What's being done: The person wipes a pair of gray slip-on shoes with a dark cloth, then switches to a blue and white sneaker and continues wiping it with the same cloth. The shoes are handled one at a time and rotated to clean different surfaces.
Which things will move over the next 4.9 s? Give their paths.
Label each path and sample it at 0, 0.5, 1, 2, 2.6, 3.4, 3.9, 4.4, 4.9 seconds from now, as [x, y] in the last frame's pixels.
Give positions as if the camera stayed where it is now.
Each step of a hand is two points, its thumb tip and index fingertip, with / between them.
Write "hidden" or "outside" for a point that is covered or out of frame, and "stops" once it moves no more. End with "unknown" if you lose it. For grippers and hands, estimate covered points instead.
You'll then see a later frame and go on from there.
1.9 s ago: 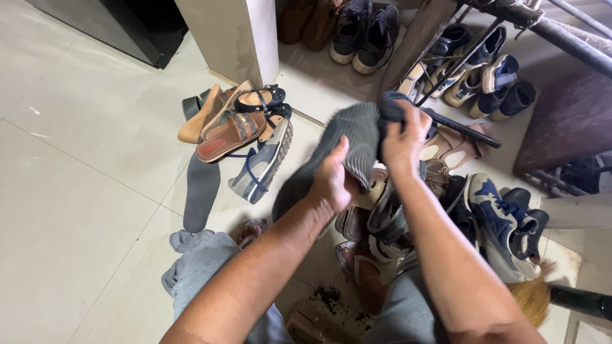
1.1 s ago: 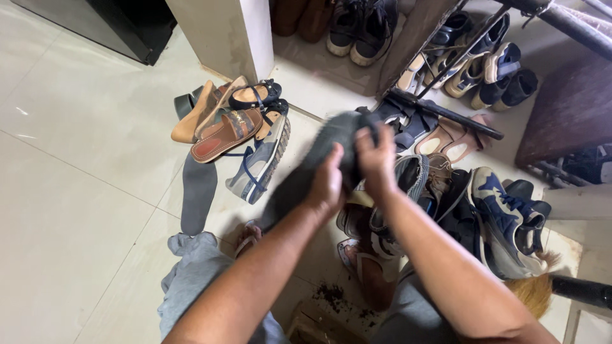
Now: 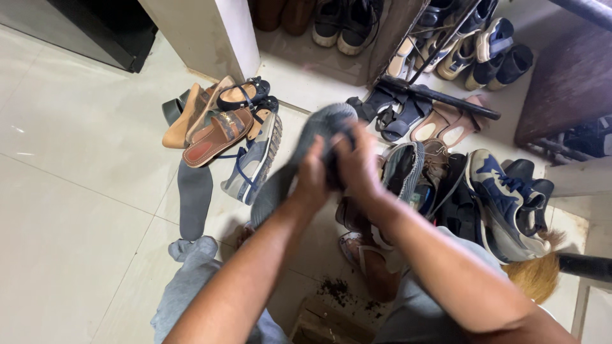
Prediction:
gray striped slip-on shoe: [297, 161] [331, 151] [327, 143] [298, 122] [290, 111] [340, 129] [338, 98] [297, 90] [261, 100]
dark cloth: [337, 151] [392, 116] [382, 122] [313, 153] [309, 162] [391, 149] [383, 133] [329, 175] [351, 151]
left hand: [316, 137]/[344, 137] [311, 125]/[345, 121] [360, 147]/[362, 135] [291, 118]/[322, 130] [273, 102]/[313, 109] [328, 137]/[327, 131] [293, 105]/[248, 98] [272, 96]/[301, 84] [290, 119]/[283, 101]
right hand: [340, 140]/[344, 122] [400, 98]/[396, 94] [370, 102]/[376, 97] [318, 172]/[315, 150] [315, 181]/[310, 158] [416, 82]/[391, 91] [406, 95]/[399, 87] [365, 134]/[342, 141] [355, 136]/[354, 125]

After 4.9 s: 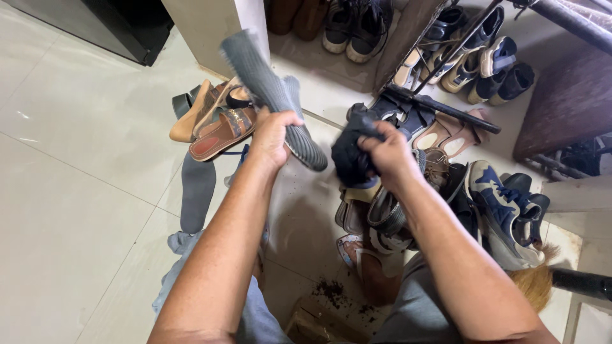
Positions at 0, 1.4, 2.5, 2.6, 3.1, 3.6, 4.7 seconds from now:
gray striped slip-on shoe: [273, 96] [337, 102] [400, 164] [423, 155] [435, 169] [438, 181] [438, 181]
dark cloth: [355, 151] [340, 124] [433, 206] [434, 206] [438, 203] [280, 190] [288, 204]
left hand: [298, 117]/[292, 99] [344, 154]/[349, 117] [356, 167]/[356, 127] [350, 161]/[349, 126] [312, 145]/[300, 119] [252, 155]/[246, 140] [248, 163]/[252, 158]
right hand: [360, 137]/[359, 127] [337, 138]/[339, 125] [432, 175]/[429, 174] [449, 173]/[441, 179] [428, 174]/[442, 176] [290, 192]/[288, 175] [295, 193]/[284, 185]

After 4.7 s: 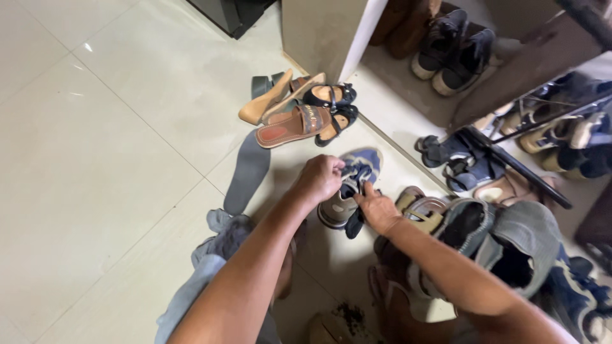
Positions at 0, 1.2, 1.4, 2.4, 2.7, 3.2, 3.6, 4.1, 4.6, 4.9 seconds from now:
dark cloth: [356, 220] [395, 232] [422, 230] [454, 217] [465, 210] [461, 214] [540, 183] [494, 171] [487, 163] [446, 165]
blue and white sneaker: [349, 185] [424, 162] [415, 164] [454, 192] [478, 194] [484, 182] [417, 168] [443, 188] [430, 188] [409, 183]
left hand: [340, 170]/[343, 165] [395, 155]/[388, 160] [410, 168]/[408, 168] [425, 185]/[424, 175] [437, 171]/[441, 168] [438, 158]/[450, 162] [430, 176]/[430, 158] [459, 205]/[465, 186] [437, 205]/[446, 182] [427, 206]/[429, 199]
right hand: [367, 211]/[357, 198] [403, 229]/[399, 204] [442, 219]/[437, 201] [471, 183]/[471, 186] [480, 176]/[477, 178] [463, 202]/[462, 193] [596, 167]/[588, 151] [507, 162]/[510, 152] [493, 170]/[493, 157] [456, 184]/[452, 174]

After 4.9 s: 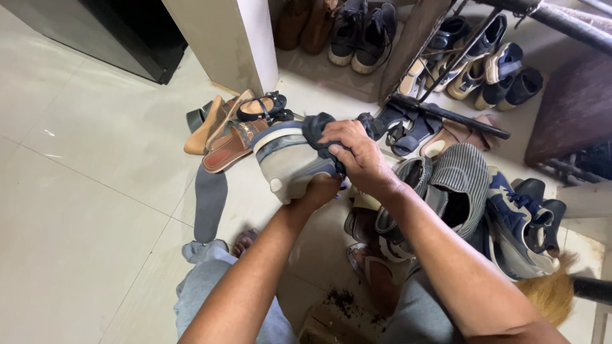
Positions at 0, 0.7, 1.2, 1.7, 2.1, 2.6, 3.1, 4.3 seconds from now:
dark cloth: [323, 134] [364, 121] [365, 108] [349, 116] [374, 118] [311, 131] [307, 125] [332, 123]
blue and white sneaker: [304, 158] [305, 152] [294, 147] [311, 155] [309, 149] [300, 156] [300, 161] [304, 154]
left hand: [340, 174]/[342, 168] [334, 166]/[333, 150] [313, 131]/[331, 130] [340, 154]/[348, 154] [343, 166]/[345, 149] [346, 170]/[344, 166] [347, 177]/[350, 169] [339, 174]/[338, 143]
right hand: [337, 146]/[331, 140] [372, 128]/[368, 120] [388, 98]/[385, 83] [360, 124]/[358, 114] [387, 127]/[383, 113] [326, 152]/[317, 133] [329, 153]/[322, 139] [353, 139]/[344, 129]

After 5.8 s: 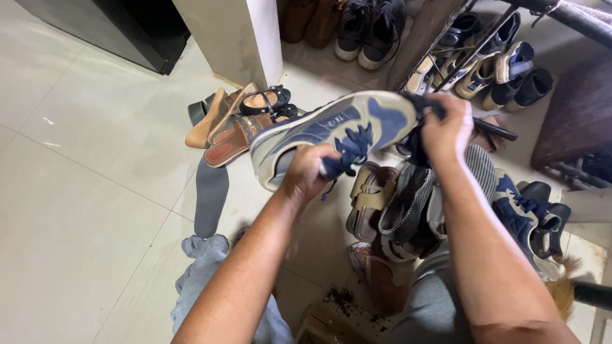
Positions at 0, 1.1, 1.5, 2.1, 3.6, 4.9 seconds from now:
dark cloth: [419, 124] [405, 107] [343, 145] [336, 145] [328, 183] [390, 149]
blue and white sneaker: [333, 136] [335, 141] [316, 138] [318, 143] [312, 137] [337, 142]
left hand: [336, 150]/[342, 141] [351, 149]/[366, 152] [321, 134]/[342, 134] [316, 133]/[343, 136] [301, 121]/[339, 130] [312, 122]/[344, 122]
right hand: [428, 111]/[430, 96] [410, 114]/[414, 95] [348, 151]/[344, 137] [340, 156]/[338, 144] [340, 192]/[329, 175] [393, 114]/[400, 110]

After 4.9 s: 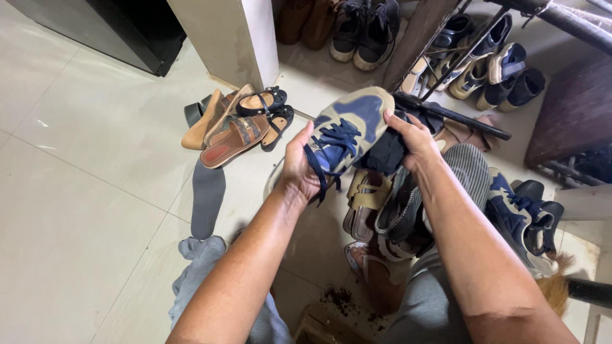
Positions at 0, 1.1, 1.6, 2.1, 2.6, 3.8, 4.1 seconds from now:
dark cloth: [387, 148] [365, 112] [391, 112] [322, 194] [375, 113] [408, 111] [389, 113]
blue and white sneaker: [335, 141] [338, 148] [348, 143] [303, 118] [341, 136] [353, 152] [343, 150]
left hand: [309, 121]/[341, 122] [340, 137]/[358, 136] [360, 153]/[367, 151] [295, 118]/[318, 120] [320, 125]/[343, 121] [362, 182]/[370, 177] [349, 177]/[354, 168]
right hand: [389, 113]/[397, 110] [357, 125]/[367, 103] [394, 107]/[401, 97] [318, 192]/[310, 173] [364, 117]/[377, 104] [417, 102]/[426, 86] [383, 112]/[402, 99]

